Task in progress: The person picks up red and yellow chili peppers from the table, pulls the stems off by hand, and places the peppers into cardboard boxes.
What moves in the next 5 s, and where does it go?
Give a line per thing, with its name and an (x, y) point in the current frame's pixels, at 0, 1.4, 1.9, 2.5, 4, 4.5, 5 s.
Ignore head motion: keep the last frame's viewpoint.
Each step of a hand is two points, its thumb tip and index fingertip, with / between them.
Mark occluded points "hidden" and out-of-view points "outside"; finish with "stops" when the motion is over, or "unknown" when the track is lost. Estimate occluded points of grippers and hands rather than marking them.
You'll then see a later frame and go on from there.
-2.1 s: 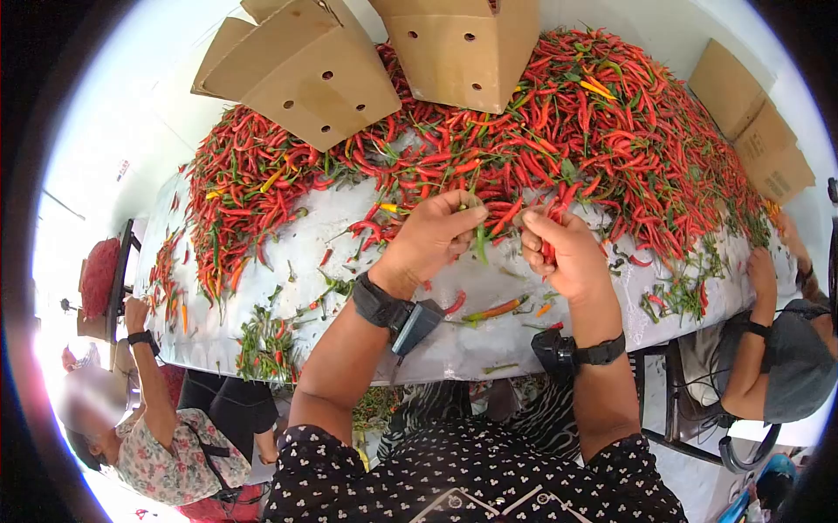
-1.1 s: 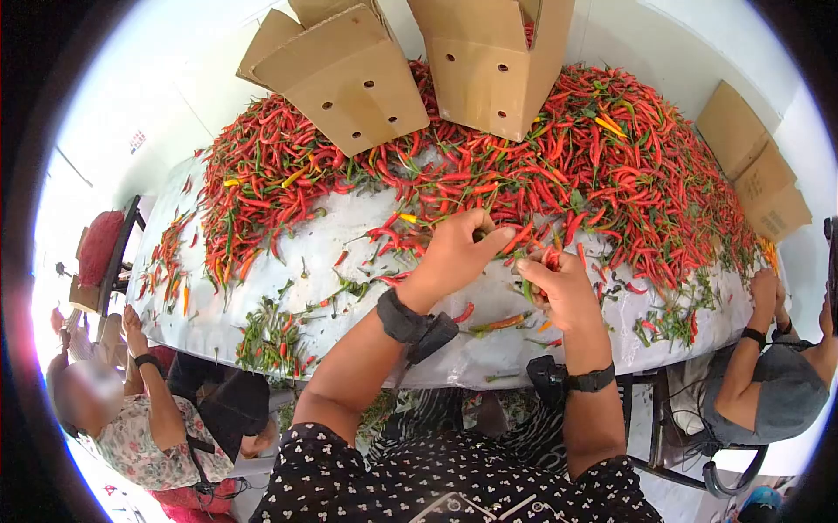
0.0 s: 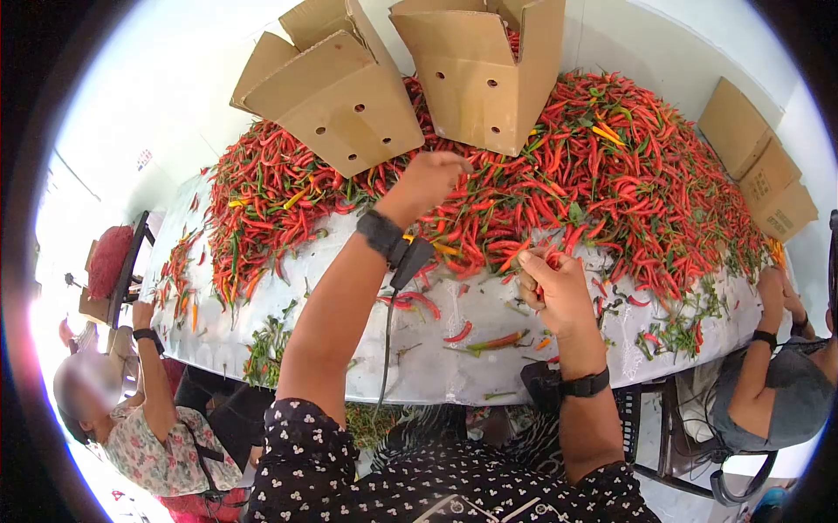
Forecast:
bunch of red chili peppers: (553, 260) (534, 267) (529, 271) (519, 285) (522, 276) (520, 288) (548, 266)
bunch of green chili peppers: hidden (480, 236) (479, 240) (393, 220) (458, 243) (455, 249) (371, 164)
left hand: (456, 164)/(466, 170) (490, 250)/(487, 248) (493, 250)/(491, 251) (388, 190)/(403, 196) (481, 250)/(472, 256) (460, 229)/(463, 244) (448, 247)/(452, 232)
right hand: (524, 251)/(524, 265) (499, 268)/(494, 264) (494, 279)/(495, 277) (482, 301)/(479, 296) (486, 286)/(490, 283) (482, 299)/(487, 295) (517, 263)/(520, 277)

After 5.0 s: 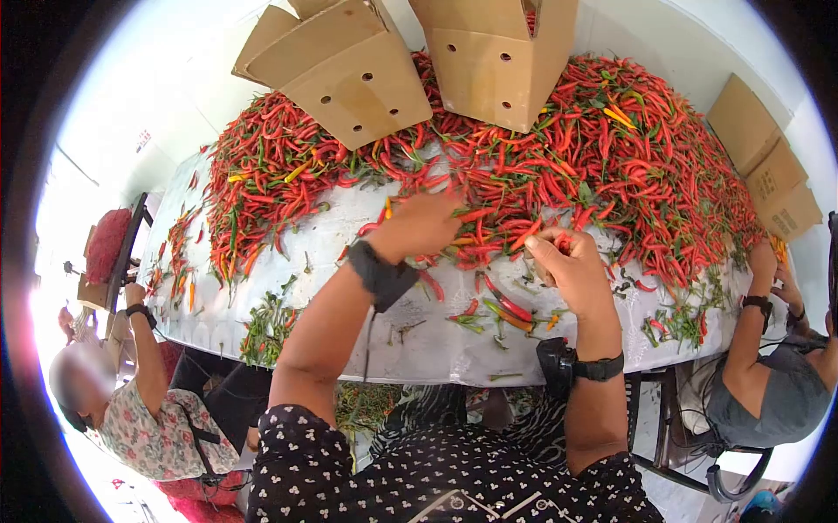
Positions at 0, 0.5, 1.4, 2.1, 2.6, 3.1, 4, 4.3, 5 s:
bunch of red chili peppers: (560, 243) (555, 242) (554, 244) (556, 240) (558, 237) (583, 239) (562, 244) (549, 247) (552, 241)
bunch of green chili peppers: (381, 130) (286, 42) hidden hidden hidden hidden hidden hidden hidden
yellow-green chili pepper: (509, 318) (509, 318) (509, 318) (509, 318) (509, 318) (509, 318) (514, 249) (513, 256) hidden
long red chili pepper: (507, 301) (507, 301) (507, 301) (507, 301) (507, 301) (507, 301) (498, 273) (498, 268) (507, 264)
left hand: (456, 222)/(459, 207) (311, 38)/(317, 37) (423, 238)/(430, 223) (506, 261)/(507, 245) (499, 256)/(498, 245) (485, 257)/(480, 245) (513, 244)/(514, 255) (510, 249)/(516, 255) (513, 249)/(522, 252)
right hand: (529, 239)/(531, 254) (525, 239)/(523, 254) (526, 238)/(527, 253) (523, 237)/(523, 242) (534, 225)/(540, 238) (585, 211)/(579, 224) (545, 230)/(540, 229) (527, 239)/(524, 236) (524, 238)/(518, 235)

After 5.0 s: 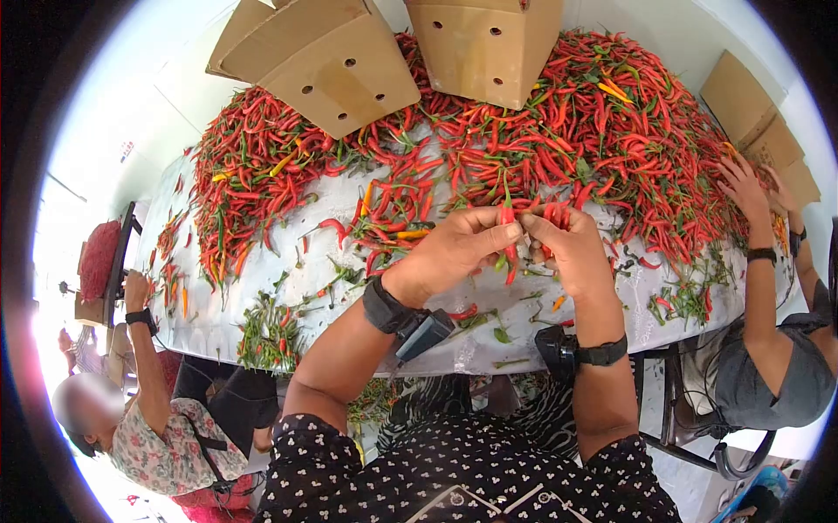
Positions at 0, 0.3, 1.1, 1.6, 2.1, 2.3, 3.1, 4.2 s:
bunch of red chili peppers: (555, 220) (556, 222) (548, 233) (562, 221) (576, 219) stops
yellow-green chili pepper: hidden hidden hidden (515, 225) (538, 216) (535, 224) stops
long red chili pepper: (509, 246) (508, 243) (493, 272) (500, 238) (505, 250) (501, 249) (497, 224) (503, 224)
left hand: (515, 229)/(524, 232) (519, 244)/(515, 249) (514, 256)/(504, 264) (494, 213)/(504, 212) (501, 209)/(506, 223) (498, 205)/(504, 227) (506, 224)/(516, 204) (512, 242)/(517, 193)
right hand: (526, 218)/(519, 215) (532, 219)/(526, 218) (530, 225)/(537, 221) (531, 226)/(529, 222) (556, 203)/(553, 205) (549, 206)/(547, 209) (558, 202)/(556, 207) (554, 206)/(548, 209)

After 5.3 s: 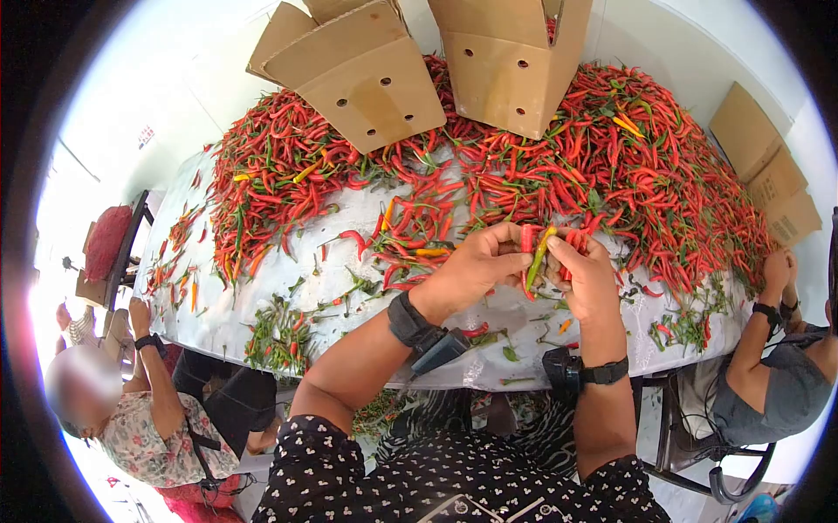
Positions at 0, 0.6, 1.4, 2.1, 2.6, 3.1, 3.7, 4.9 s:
long red chili pepper: (526, 251) (344, 9) hidden hidden hidden hidden hidden hidden
left hand: (533, 253)/(539, 239) (351, 30)/(328, 2) (476, 238)/(485, 222) (509, 265)/(517, 254) (517, 264)/(519, 258) (522, 305)/(532, 298) (498, 261)/(495, 244) (534, 250)/(537, 246)
right hand: (554, 238)/(547, 235) (545, 238)/(537, 236) (550, 236)/(542, 240) (534, 244)/(535, 240) (553, 235)/(551, 236) (569, 226)/(567, 232) (592, 223)/(582, 222) (546, 238)/(544, 235)

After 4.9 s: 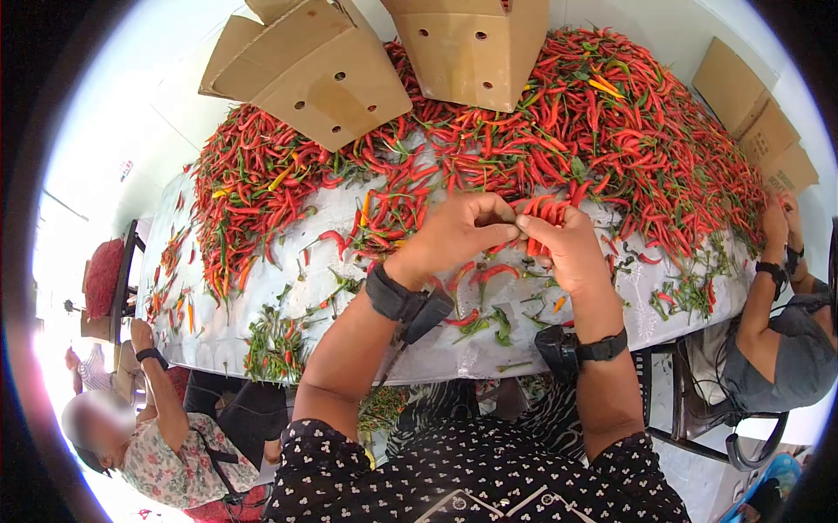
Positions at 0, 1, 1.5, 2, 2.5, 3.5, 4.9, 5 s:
bunch of red chili peppers: (545, 220) (562, 214) (556, 219) (559, 224) (550, 226) (540, 211) hidden hidden
left hand: (513, 229)/(518, 224) (506, 231)/(505, 230) (518, 241)/(517, 236) (499, 279)/(495, 263) (504, 221)/(507, 221) (502, 221)/(503, 219) (433, 211)/(444, 204) (433, 213)/(444, 205)
right hand: (525, 215)/(523, 212) (535, 204)/(539, 201) (545, 197)/(542, 206) (555, 198)/(548, 201) (535, 211)/(531, 214) (520, 201)/(519, 202) (480, 251)/(470, 235) (471, 273)/(460, 255)

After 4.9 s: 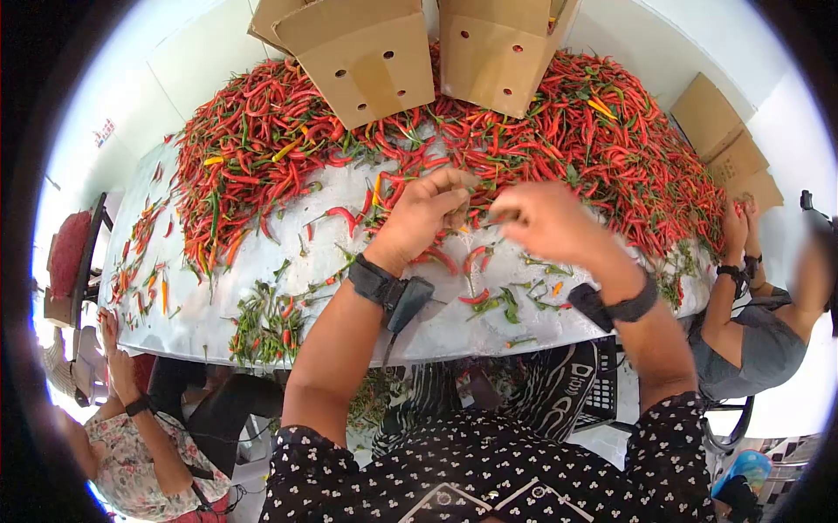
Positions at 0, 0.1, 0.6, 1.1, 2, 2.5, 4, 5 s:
yellow chili pepper: (463, 217) (463, 217) (463, 217) (463, 217) (463, 217) (463, 217) (463, 217) (445, 236)
small bunch of red chili peppers: hidden hidden (513, 222) (503, 222) (609, 298) hidden (543, 231) (549, 232)
left hand: (465, 192)/(475, 187) (466, 194)/(475, 188) (479, 209)/(481, 200) (493, 221)/(490, 215) (498, 247)/(498, 246) (448, 269)/(444, 255) (494, 281)/(497, 267) (430, 239)/(431, 225)
right hand: (509, 230)/(499, 216) (490, 253)/(481, 236) (511, 230)/(515, 222) (510, 236)/(509, 220) (609, 306)/(607, 295) (574, 278)/(569, 272) (550, 207)/(538, 203) (548, 206)/(544, 204)

